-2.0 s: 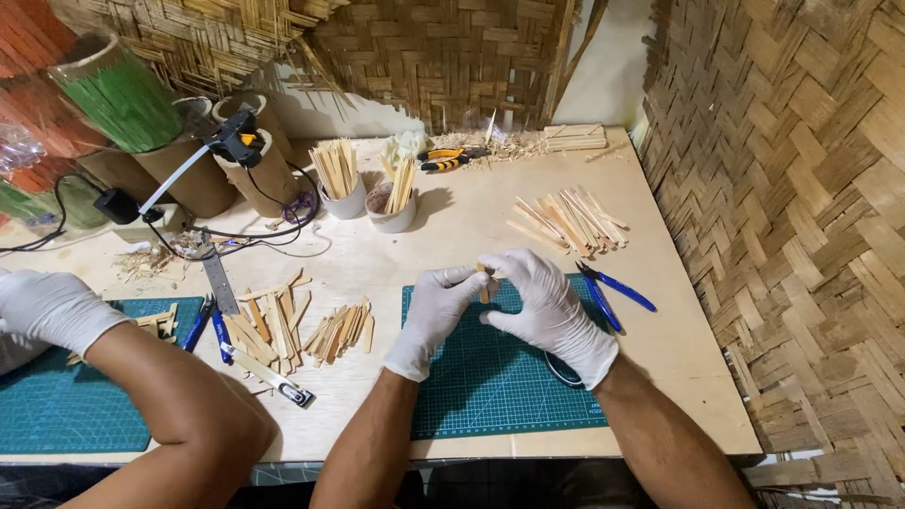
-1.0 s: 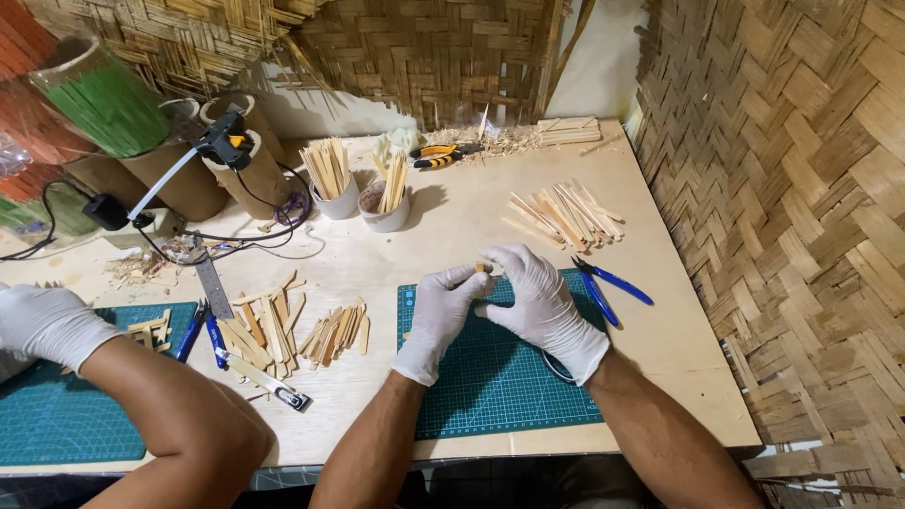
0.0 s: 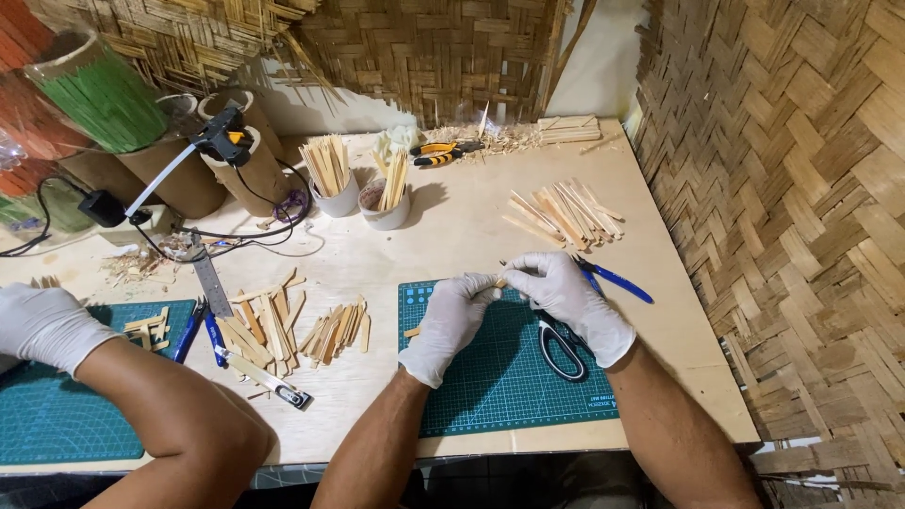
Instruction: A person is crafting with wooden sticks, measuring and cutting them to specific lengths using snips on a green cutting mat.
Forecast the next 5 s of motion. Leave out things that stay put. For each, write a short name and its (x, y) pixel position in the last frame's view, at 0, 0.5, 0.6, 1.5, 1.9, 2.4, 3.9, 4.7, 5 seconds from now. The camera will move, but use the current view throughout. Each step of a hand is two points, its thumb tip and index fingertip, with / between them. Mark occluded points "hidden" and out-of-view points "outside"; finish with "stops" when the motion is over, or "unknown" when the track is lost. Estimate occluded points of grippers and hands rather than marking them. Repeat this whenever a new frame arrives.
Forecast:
small bunch of short wooden sticks: (499, 283) (504, 284) (505, 285) (494, 278) (495, 282) (495, 281) (496, 270) (480, 267) (483, 269)
left hand: (505, 293)/(507, 282) (510, 297)/(512, 282) (511, 296)/(512, 282) (509, 289)/(499, 274) (507, 285)/(500, 269) (505, 280)/(499, 268) (506, 288)/(498, 271) (488, 275)/(482, 265) (487, 269)/(489, 257)
right hand: (504, 274)/(501, 272) (507, 275)/(505, 275) (508, 274)/(505, 274) (493, 277)/(494, 267) (499, 274)/(502, 267) (500, 270)/(502, 261) (491, 273)/(501, 248) (487, 292)/(491, 243) (489, 291)/(489, 247)

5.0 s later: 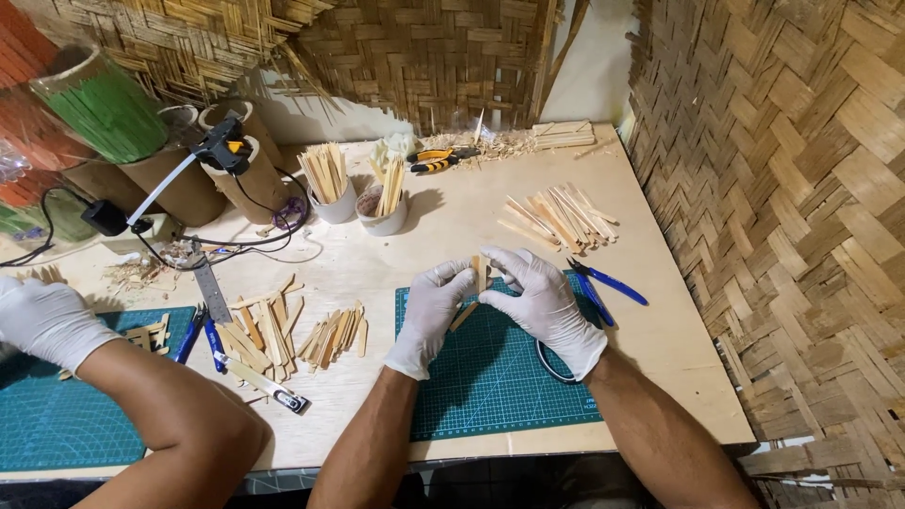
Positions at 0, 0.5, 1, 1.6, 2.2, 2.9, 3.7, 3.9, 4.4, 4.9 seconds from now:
black and white scissors: (552, 363) (552, 363) (552, 363) (552, 363) (552, 363) (552, 363) (551, 358) (575, 391) (566, 504) outside
small bunch of short wooden sticks: (479, 273) (477, 279) (480, 279) (484, 273) (495, 282) (505, 290) (507, 347) (495, 385) (504, 420) (509, 429)
left hand: (483, 273)/(485, 261) (480, 271)/(484, 263) (482, 273)/(488, 270) (493, 280)/(487, 265) (506, 292)/(504, 272) (507, 296)/(514, 292) (504, 347)/(514, 349) (491, 379)/(504, 384) (499, 422)/(512, 431) (508, 429)/(522, 432)
right hand: (485, 295)/(485, 251) (474, 300)/(471, 251) (480, 298)/(474, 251) (492, 271)/(490, 257) (494, 275)/(494, 269) (557, 290)/(543, 250) (553, 352)/(552, 327) (572, 362)/(559, 321) outside/(542, 467) outside/(523, 458)

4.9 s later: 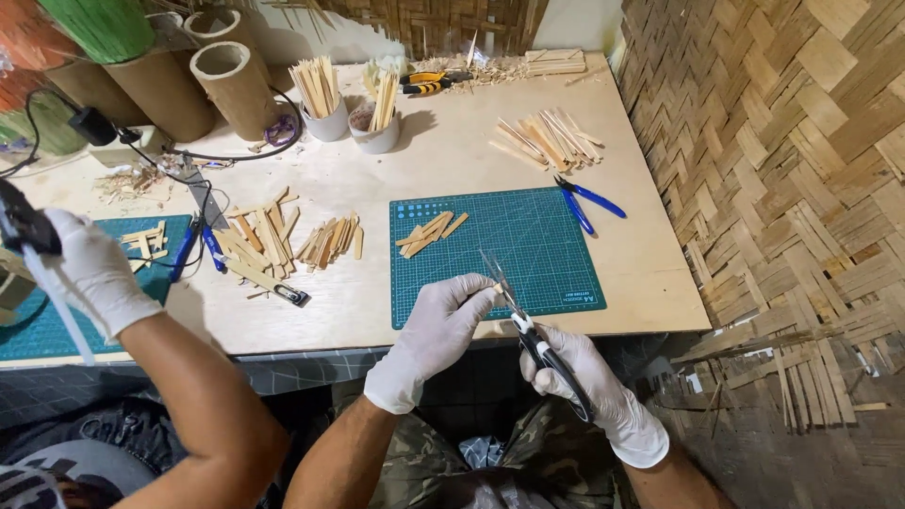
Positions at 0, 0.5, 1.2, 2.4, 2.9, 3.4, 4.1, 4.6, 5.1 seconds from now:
black and white scissors: (529, 335) (528, 335) (535, 332) (538, 279) (544, 270) (552, 252) (552, 208) (551, 177) (551, 177)
small bunch of short wooden sticks: (498, 290) (497, 293) (503, 290) (507, 255) (511, 246) (513, 239) (481, 175) (455, 183) (443, 211)
left hand: (497, 289)/(509, 293) (495, 293)/(507, 297) (503, 292)/(514, 295) (504, 255)/(517, 260) (508, 250)/(519, 252) (508, 246)/(518, 247) (486, 171)/(484, 166) (461, 178)/(462, 179) (439, 209)/(433, 205)
right hand: (525, 380)/(508, 332) (521, 373)/(515, 324) (516, 371)/(508, 319) (515, 314)/(508, 277) (515, 303)/(512, 273) (513, 290)/(514, 271) (501, 222)/(508, 170) (455, 203)/(451, 158) (484, 222)/(488, 178)

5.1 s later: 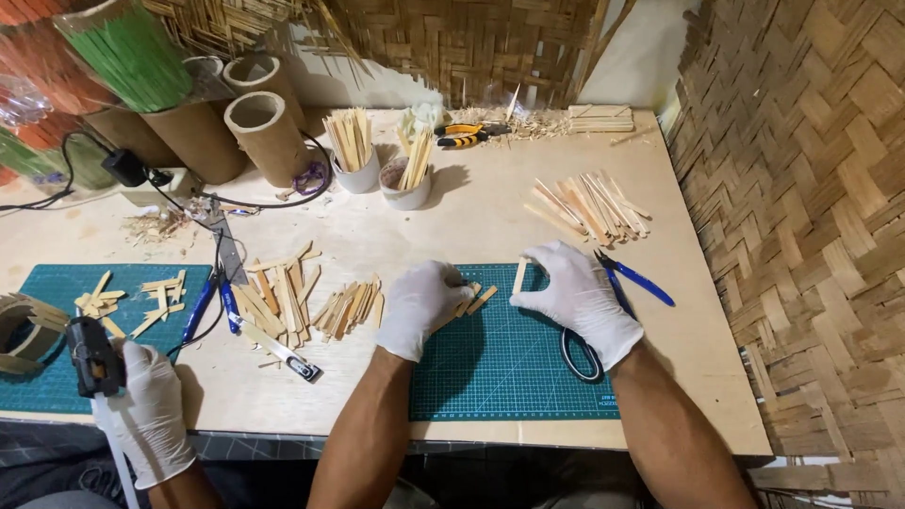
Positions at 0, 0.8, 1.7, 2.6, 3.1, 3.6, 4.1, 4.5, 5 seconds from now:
small bunch of short wooden sticks: (471, 290) (475, 263) (494, 274) (493, 266) (495, 266) (498, 272) stops
left hand: (467, 289)/(461, 281) (486, 268)/(477, 267) (494, 268)/(490, 266) (496, 259)/(500, 250) (494, 262)/(498, 251) (498, 263)/(507, 259) stops
right hand: (515, 303)/(523, 255) (486, 306)/(495, 251) (488, 303)/(495, 242) (490, 296)/(496, 238) (494, 293)/(496, 237) (493, 296)/(492, 242) (486, 302)/(491, 238) stops

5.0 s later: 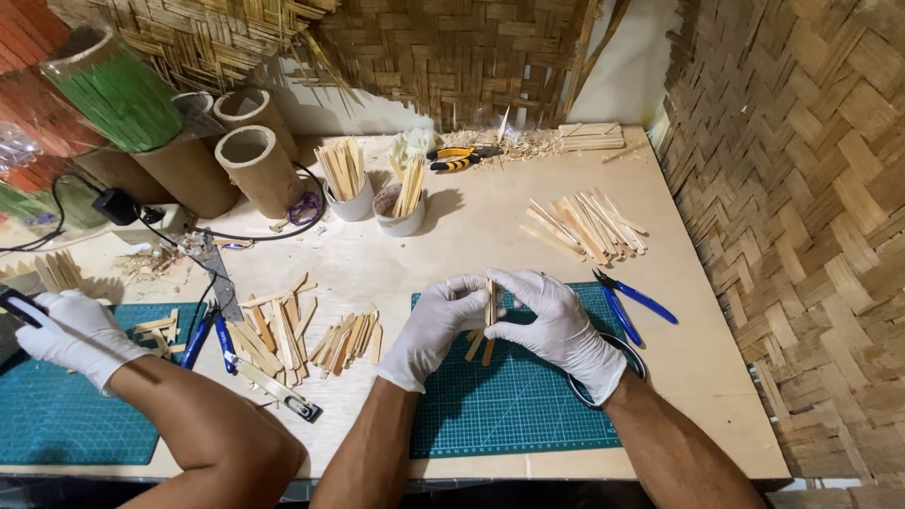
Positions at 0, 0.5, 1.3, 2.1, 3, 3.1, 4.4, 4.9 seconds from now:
right hand: (484, 331)/(486, 270) (481, 331)/(484, 270) (496, 303)/(498, 274) (502, 294)/(505, 269) (491, 320)/(489, 277) (494, 324)/(490, 277) (496, 297)/(497, 285) (504, 285)/(502, 264)

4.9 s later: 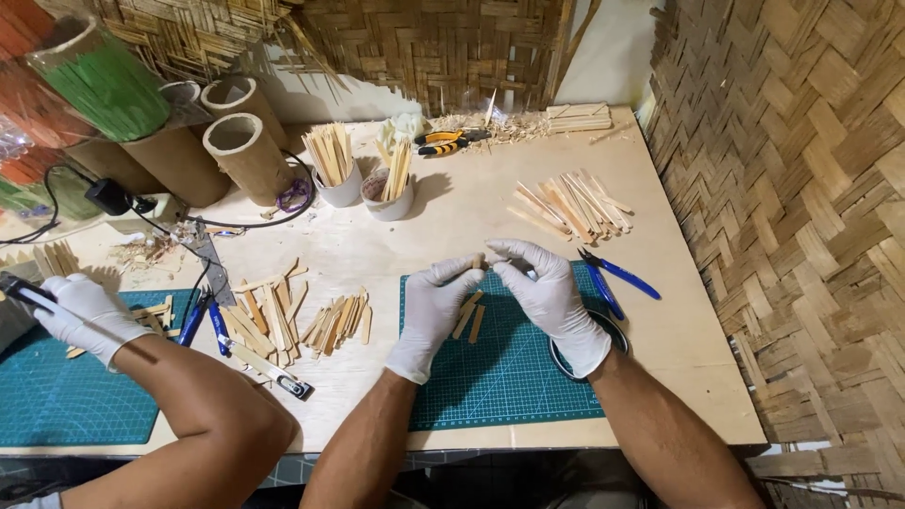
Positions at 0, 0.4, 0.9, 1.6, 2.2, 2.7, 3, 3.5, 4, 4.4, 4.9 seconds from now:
small bunch of short wooden sticks: (479, 264) (479, 273) (478, 280) (479, 260) (493, 270) (492, 261) (504, 270) (508, 272) (507, 267) (512, 274) (496, 272)
left hand: (492, 272)/(481, 254) (487, 275)/(480, 257) (487, 270)/(492, 263) (485, 265)/(486, 251) (504, 279)/(501, 263) (497, 260)/(493, 244) (508, 271)/(503, 261) (512, 275)/(508, 268) (508, 274)/(505, 267) (513, 282)/(513, 276) (504, 272)/(500, 266)
right hand: (491, 265)/(488, 243) (486, 297)/(472, 245) (479, 298)/(471, 249) (489, 257)/(490, 239) (492, 267)/(499, 259) (521, 245)/(525, 240) (515, 252)/(518, 240) (517, 256)/(517, 238) (524, 251)/(525, 236) (514, 259)/(517, 246) (521, 251)/(524, 239)

